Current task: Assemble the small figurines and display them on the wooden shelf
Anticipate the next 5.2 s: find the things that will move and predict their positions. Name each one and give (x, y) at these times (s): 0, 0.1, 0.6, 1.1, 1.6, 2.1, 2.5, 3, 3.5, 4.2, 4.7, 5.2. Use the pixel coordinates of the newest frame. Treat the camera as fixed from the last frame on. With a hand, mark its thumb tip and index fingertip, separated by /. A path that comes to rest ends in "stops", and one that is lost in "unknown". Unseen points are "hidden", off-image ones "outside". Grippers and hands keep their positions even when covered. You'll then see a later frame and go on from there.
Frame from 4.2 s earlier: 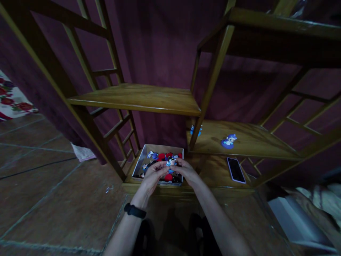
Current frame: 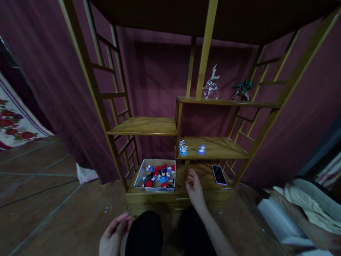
round light blue base: hidden hidden hidden hidden hidden (157, 168) (143, 165) (140, 164) (140, 164) (137, 165) (137, 165) (140, 165)
left hand: (129, 219)/(126, 216) (134, 210)/(132, 208) (139, 171)/(138, 170) (139, 170)/(138, 168) (142, 170)/(142, 167) (160, 167)/(158, 168) (144, 165)/(144, 164) (140, 166)/(141, 163) (141, 166)/(141, 163) (138, 166)/(138, 164) (138, 165)/(137, 164) (140, 167)/(140, 165)
right hand: (188, 182)/(191, 170) (185, 187)/(187, 175) (168, 172)/(167, 168) (164, 175)/(162, 175) (163, 179)/(160, 177) (161, 166)/(161, 165) (165, 169)/(164, 164) (153, 182)/(153, 178) (155, 178)/(153, 171) (143, 185)/(140, 184) (147, 175)/(145, 174) (140, 181)/(140, 172)

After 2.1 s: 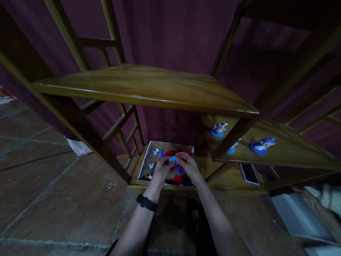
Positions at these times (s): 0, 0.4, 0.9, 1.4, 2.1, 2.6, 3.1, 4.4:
round light blue base: (173, 161) (150, 152) (145, 151) (145, 152) (141, 152) (140, 152) (145, 152) (178, 156)
left hand: (177, 161)/(174, 160) (151, 153)/(151, 151) (146, 153)/(147, 150) (147, 153)/(147, 150) (142, 153)/(142, 151) (142, 153)/(141, 151) (145, 155)/(146, 152) (178, 158)/(178, 157)
right hand: (179, 158)/(177, 155) (180, 158)/(179, 151) (165, 176)/(164, 169) (166, 169)/(164, 159) (150, 181)/(146, 178) (156, 166)/(152, 163) (145, 172)/(145, 159) (187, 155)/(187, 152)

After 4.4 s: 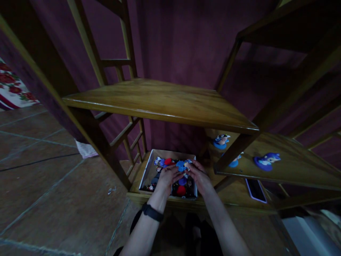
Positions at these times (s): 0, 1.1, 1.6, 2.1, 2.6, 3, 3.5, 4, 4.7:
small black-haired figurine in blue: (187, 166) (182, 167) (184, 166) (183, 166) (182, 164) (183, 164) (182, 166) stops
right hand: (189, 165)/(189, 161) (183, 169)/(183, 164) (184, 168)/(184, 164) (184, 168)/(183, 164) (182, 167)/(183, 162) (184, 166)/(183, 162) (182, 168)/(181, 163) (182, 167)/(181, 162) (181, 166)/(179, 165)

